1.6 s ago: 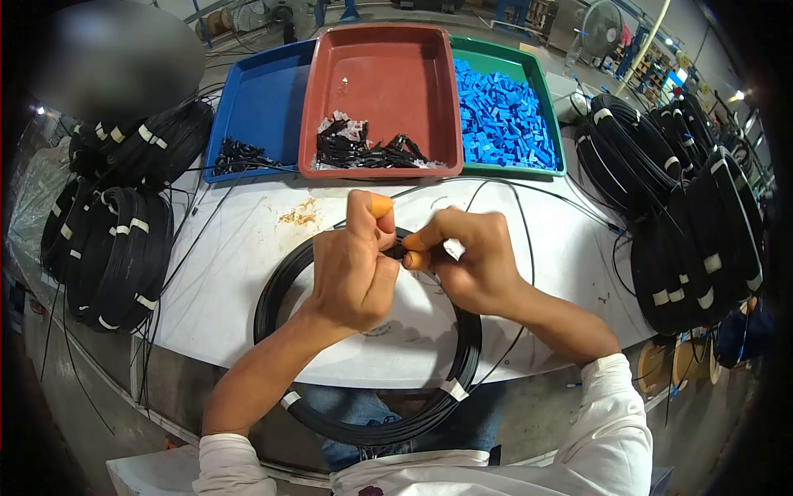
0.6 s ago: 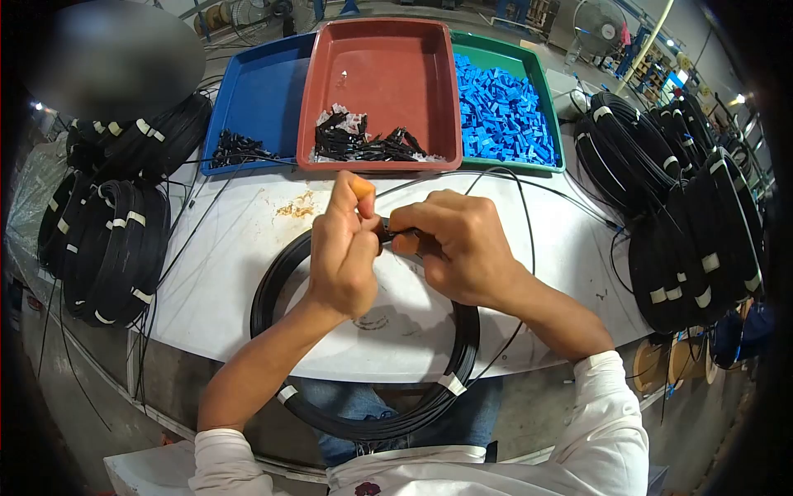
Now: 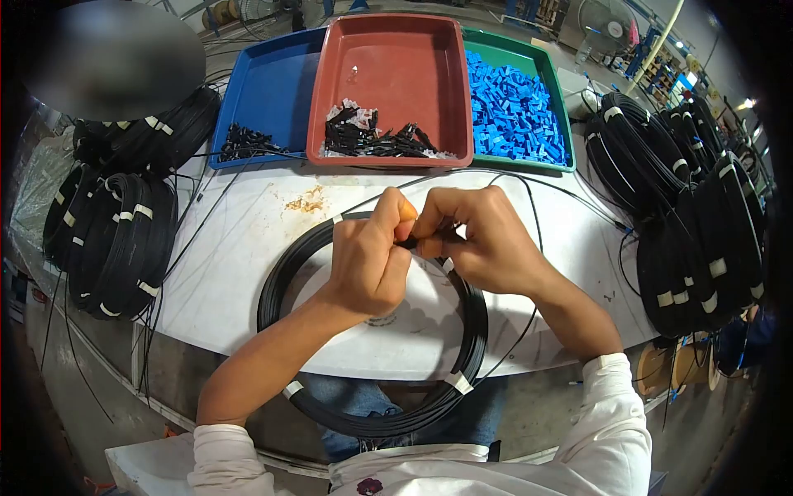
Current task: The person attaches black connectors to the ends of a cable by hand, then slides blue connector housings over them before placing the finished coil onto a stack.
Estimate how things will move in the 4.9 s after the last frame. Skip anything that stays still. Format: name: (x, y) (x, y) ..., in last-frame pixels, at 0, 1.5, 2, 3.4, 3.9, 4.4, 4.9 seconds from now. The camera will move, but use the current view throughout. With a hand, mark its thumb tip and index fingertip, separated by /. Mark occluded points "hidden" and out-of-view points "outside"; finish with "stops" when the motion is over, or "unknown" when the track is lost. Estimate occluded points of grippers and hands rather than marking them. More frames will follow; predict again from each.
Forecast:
black cable connector: (409, 242) (417, 244) (410, 243) (409, 234) (426, 210) (426, 218) (428, 218)
left hand: (379, 240)/(390, 224) (390, 246)/(395, 242) (383, 242)/(386, 239) (387, 236)/(391, 227) (362, 164)/(376, 146) (434, 151)/(443, 140) (431, 156)/(439, 151)
right hand: (430, 255)/(426, 234) (426, 246)/(431, 237) (428, 244)/(428, 239) (443, 241)/(423, 230) (457, 222)/(431, 207) (442, 231)/(431, 208) (442, 230)/(434, 210)

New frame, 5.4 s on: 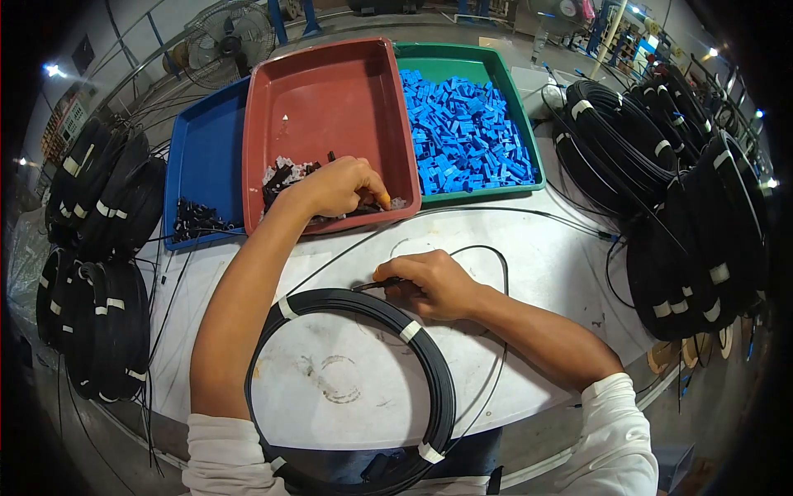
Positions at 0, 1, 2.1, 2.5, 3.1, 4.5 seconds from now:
black cable connector: (374, 285) (376, 284) (385, 261) (383, 261) (379, 273) (372, 284)
left hand: (349, 199)/(380, 200) (376, 192)/(379, 183) (328, 265)/(323, 250) (343, 285)/(325, 242) (344, 285)/(321, 253) (341, 289)/(317, 263)
right hand: (393, 295)/(383, 278) (394, 294)/(383, 279) (403, 269)/(387, 257) (414, 267)/(400, 255) (408, 280)/(391, 269) (413, 290)/(384, 280)

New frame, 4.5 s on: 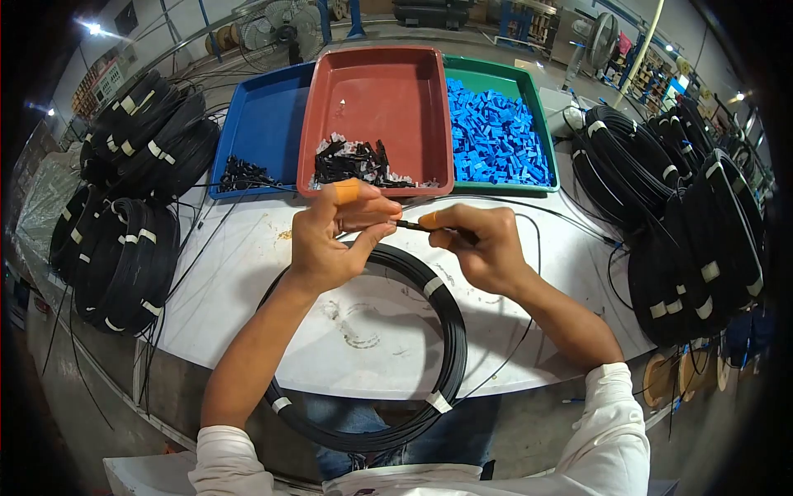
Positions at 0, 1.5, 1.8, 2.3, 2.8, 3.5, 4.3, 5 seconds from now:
black cable connector: (415, 226) (415, 235) (413, 236) (409, 238) (426, 226) (435, 210) (418, 233) (418, 239)
left hand: (388, 228)/(377, 196) (321, 243)/(332, 225) (348, 168)/(355, 146) (183, 236)/(193, 233) (198, 228)/(199, 221) (344, 111)/(345, 104) (505, 164)/(522, 162) (493, 109)/(503, 91)
right hand: (446, 237)/(426, 221) (434, 241)/(419, 227) (436, 242)/(418, 229) (431, 245)/(415, 232) (443, 234)/(429, 220) (452, 221)/(440, 205) (443, 252)/(427, 229) (441, 254)/(423, 235)

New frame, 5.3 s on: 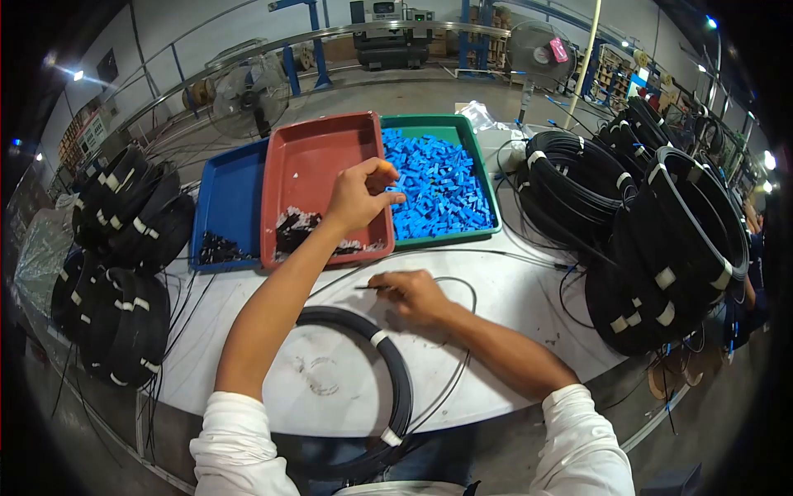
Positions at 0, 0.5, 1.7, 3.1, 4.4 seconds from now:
black cable connector: (370, 288) (340, 280) (310, 291) (324, 298) (329, 285)
blue connector housing: hidden (294, 264) (306, 324) (294, 300) (301, 289)
left hand: (399, 197)/(392, 179) (303, 272)/(287, 260) (305, 321)/(304, 313) (299, 309)/(277, 290) (287, 289)/(299, 281)
right hand: (385, 298)/(374, 284) (350, 288)/(341, 270) (347, 303)/(311, 290) (344, 302)/(332, 268) (345, 293)/(336, 262)

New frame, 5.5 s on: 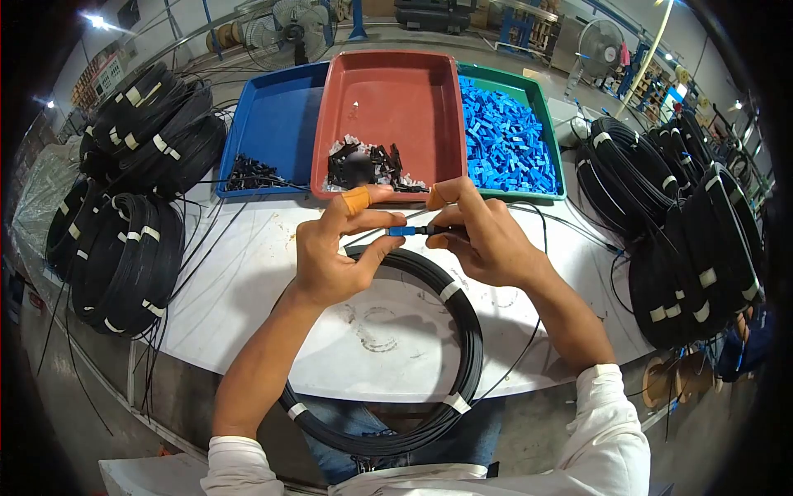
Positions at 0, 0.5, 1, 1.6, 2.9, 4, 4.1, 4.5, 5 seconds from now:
coiled black cable with white tape: (377, 350) (377, 350) (377, 350) (377, 350) (377, 350) (377, 350) (377, 350) (377, 350) (331, 339)
black cable connector: (434, 229) (436, 237) (435, 243) (437, 249) (456, 213) hidden hidden hidden (426, 475)
blue connector housing: (400, 231) (404, 244) (407, 253) (408, 259) (441, 218) (432, 228) stops
left hand: (401, 243)/(382, 188) (402, 249)/(384, 193) (412, 258)/(399, 191) (410, 264)/(410, 198) (372, 266)/(367, 190) (239, 369)/(223, 325) (270, 343)/(250, 289) (205, 322)/(205, 300) (418, 454)/(406, 439)
right hand: (437, 238)/(440, 199) (440, 246)/(445, 204) (440, 251)/(436, 211) (439, 258)/(440, 219) (459, 235)/(447, 181) (456, 396)/(500, 359) (461, 392)/(528, 349) (368, 489)/(358, 441) outside

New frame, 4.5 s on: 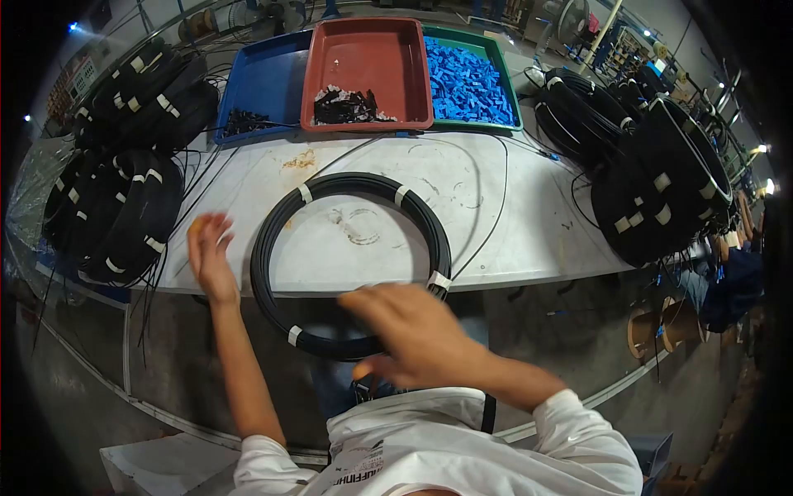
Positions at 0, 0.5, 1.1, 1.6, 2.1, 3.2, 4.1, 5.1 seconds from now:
coiled black cable with white tape: (351, 265) (320, 249) (416, 249) (415, 299) (409, 310) (542, 54) (576, 136) (581, 136)
black cable connector: hidden (404, 185) (492, 256) hidden hidden hidden hidden hidden
blue connector housing: (403, 134) (403, 134) (487, 198) hidden hidden hidden hidden hidden
left hand: (209, 228)/(209, 213) (409, 366)/(395, 343) (268, 377)/(291, 341) (337, 330)/(246, 315) (325, 315)/(255, 277) outside (569, 68)/(573, 46) (572, 70)/(559, 57)
right hand: (362, 367)/(349, 290) (316, 367)/(264, 279) (530, 370)/(557, 280) (489, 380)/(496, 352) (433, 237)/(433, 173) (610, 14)/(613, 2) (623, 111)/(627, 103) (629, 102)/(626, 93)

